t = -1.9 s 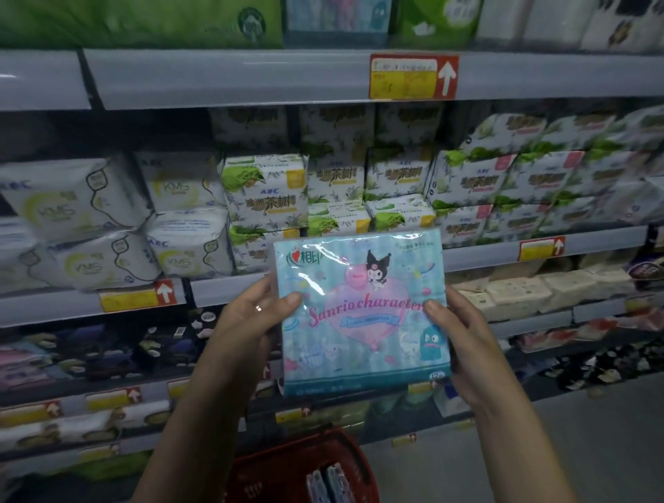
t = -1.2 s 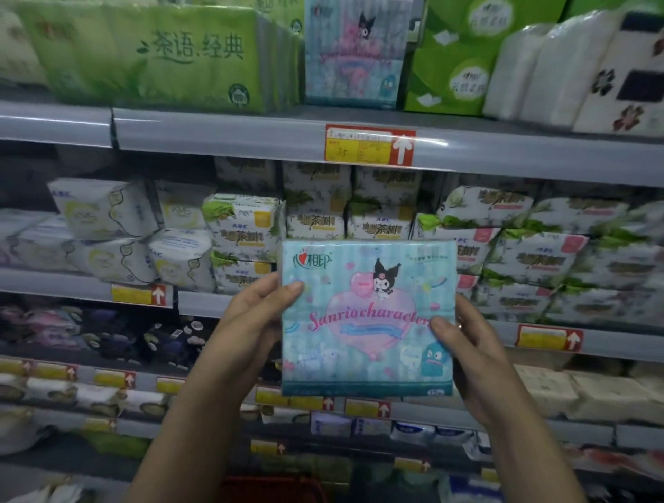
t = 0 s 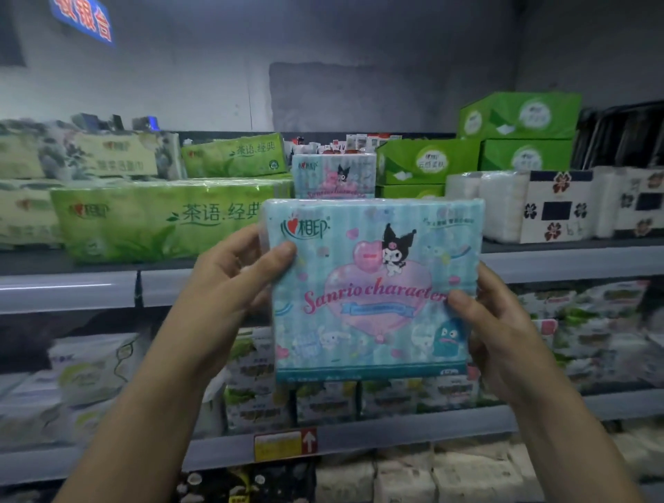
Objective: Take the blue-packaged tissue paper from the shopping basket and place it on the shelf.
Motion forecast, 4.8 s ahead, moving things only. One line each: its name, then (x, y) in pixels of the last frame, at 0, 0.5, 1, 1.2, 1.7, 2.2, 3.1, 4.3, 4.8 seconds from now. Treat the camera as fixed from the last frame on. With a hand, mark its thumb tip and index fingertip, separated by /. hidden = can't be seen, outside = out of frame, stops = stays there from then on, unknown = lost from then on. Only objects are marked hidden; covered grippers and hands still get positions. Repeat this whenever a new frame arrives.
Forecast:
blue Sanrio tissue pack: (372, 291) (364, 240) (375, 179) (370, 157) (360, 141) (343, 158) (335, 197) stops
left hand: (300, 255)/(311, 242) (278, 187)/(296, 176) (329, 128)/(323, 136) (321, 116)/(320, 118) (329, 111)/(324, 105) (325, 125)/(313, 130) (309, 170)/(300, 175) (307, 165)/(292, 150) (314, 146)/(303, 128)
right hand: (464, 309)/(433, 262) (439, 249)/(417, 205) (443, 178)/(422, 155) (431, 158)/(414, 138) (406, 148)/(396, 128) (378, 164)/(372, 153) (366, 194)/(365, 179) (362, 177)/(373, 153) (376, 151)/(388, 133)

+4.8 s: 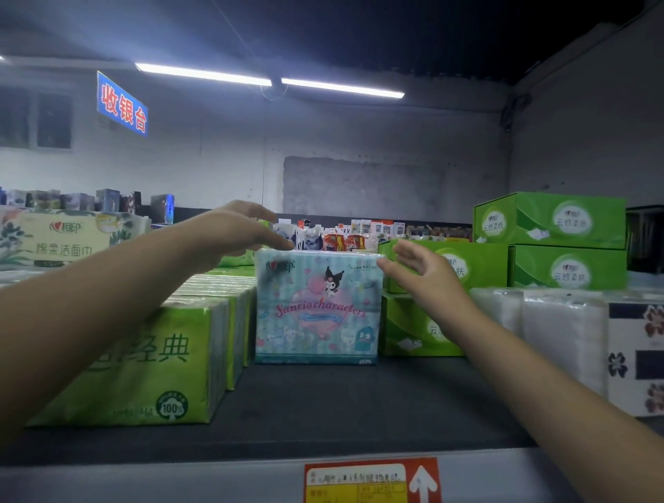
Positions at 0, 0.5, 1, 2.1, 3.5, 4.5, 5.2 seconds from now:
left hand: (293, 245)/(283, 222) (301, 222)/(295, 196) (291, 207)/(287, 194) (145, 391)/(174, 356) unknown
right hand: (376, 255)/(392, 232) (369, 237)/(371, 221) (368, 207)/(362, 201) (345, 305)/(326, 306) outside unknown

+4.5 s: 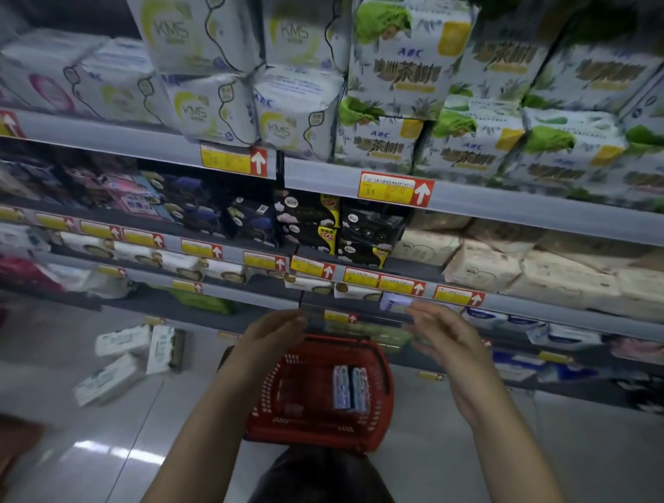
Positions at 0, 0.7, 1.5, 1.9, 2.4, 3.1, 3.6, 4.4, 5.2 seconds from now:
blue Sanrio tissue pack: (341, 387) (341, 387) (341, 387) (341, 387) (341, 387) (341, 387) (338, 385) (326, 379) (319, 401)
left hand: (308, 320)/(310, 311) (298, 359)/(299, 354) (284, 365)/(290, 367) (284, 369)/(290, 370) (283, 379)/(286, 379) (289, 390)/(292, 393) (276, 391)/(280, 392) (284, 384)/(284, 382) (297, 406)/(303, 404)
right hand: (415, 317)/(408, 304) (382, 358)/(378, 350) (363, 379)/(362, 373) (364, 380)/(364, 379) (350, 392)/(363, 391) (331, 398)/(353, 383) (326, 399)/(349, 389) (331, 386)/(334, 384) (334, 403)/(333, 392)

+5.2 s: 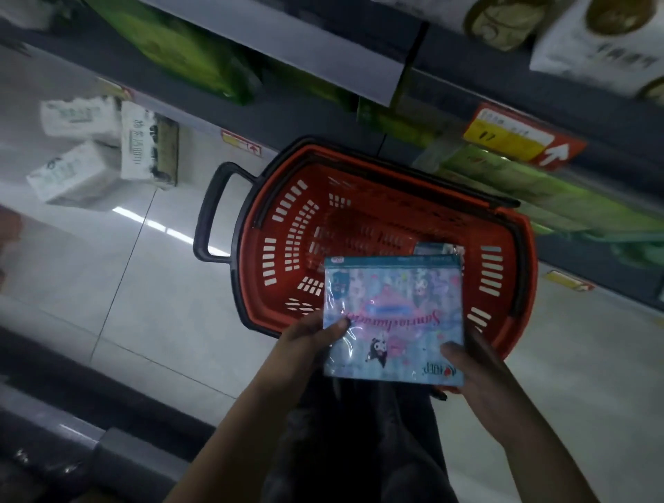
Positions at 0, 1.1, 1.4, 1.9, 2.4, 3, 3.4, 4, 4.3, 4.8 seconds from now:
blue Sanrio tissue pack: (393, 320) outside hidden hidden hidden hidden hidden hidden hidden hidden
left hand: (348, 325)/(359, 316) outside/(316, 482) unknown

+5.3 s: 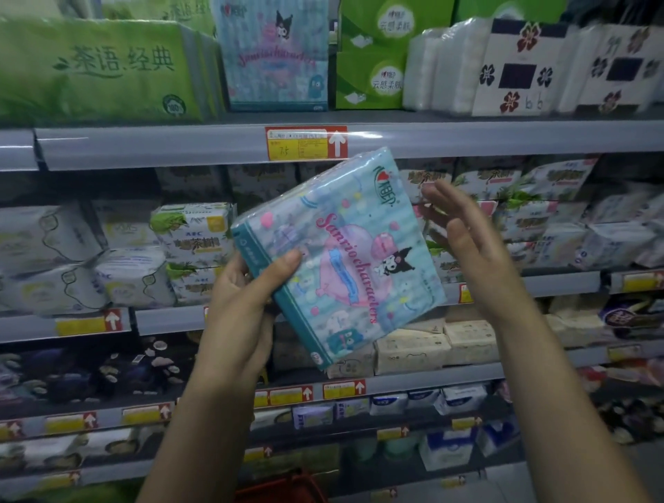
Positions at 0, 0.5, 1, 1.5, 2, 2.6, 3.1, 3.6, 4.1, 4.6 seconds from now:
blue Sanrio tissue pack: (340, 259) (356, 247) (359, 248) (361, 250) (345, 242) (331, 230) (304, 208) (301, 145) (302, 65) (303, 21)
left hand: (313, 263)/(290, 236) (315, 263)/(284, 238) (330, 289)/(299, 251) (285, 288)/(261, 248) (271, 253)/(263, 221) (246, 238)/(245, 200) (175, 218)/(206, 175) (186, 134)/(204, 107) (201, 41)/(212, 17) (237, 9)/outside
right hand: (447, 221)/(431, 183) (433, 308)/(447, 255) (414, 294)/(415, 259) (415, 287)/(417, 253) (404, 243)/(413, 198) (375, 226)/(388, 195) (353, 213)/(373, 172) (350, 147)/(373, 107) (365, 69)/(381, 37) (357, 29)/outside

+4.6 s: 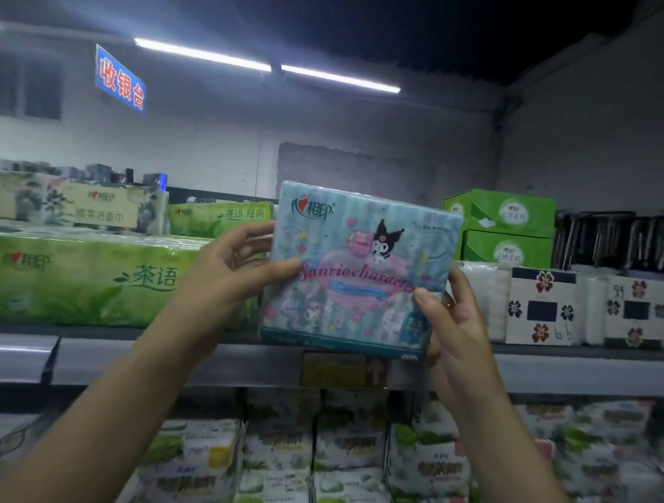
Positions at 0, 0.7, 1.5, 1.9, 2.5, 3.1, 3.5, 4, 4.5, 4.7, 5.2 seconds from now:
blue Sanrio tissue pack: (358, 272) (332, 227) (313, 254) (310, 269) stops
left hand: (310, 276)/(290, 233) (298, 235)/(278, 206) (278, 254)/(273, 238) (276, 267)/(272, 251) (281, 272)/(280, 259) (291, 224)/(272, 215) (288, 206)/(272, 190) (278, 200)/(271, 182) (259, 204)/(243, 173) (252, 210)/(240, 183) (220, 244)/(220, 211)
right hand: (415, 294)/(420, 256) (375, 237)/(385, 207) (346, 260)/(357, 232) (342, 274)/(354, 245) (342, 276)/(352, 250) (350, 255)/(372, 223) (357, 244)/(378, 212) (380, 222)/(387, 211) (395, 234)/(407, 212) (397, 235)/(412, 209) (407, 243)/(427, 209)

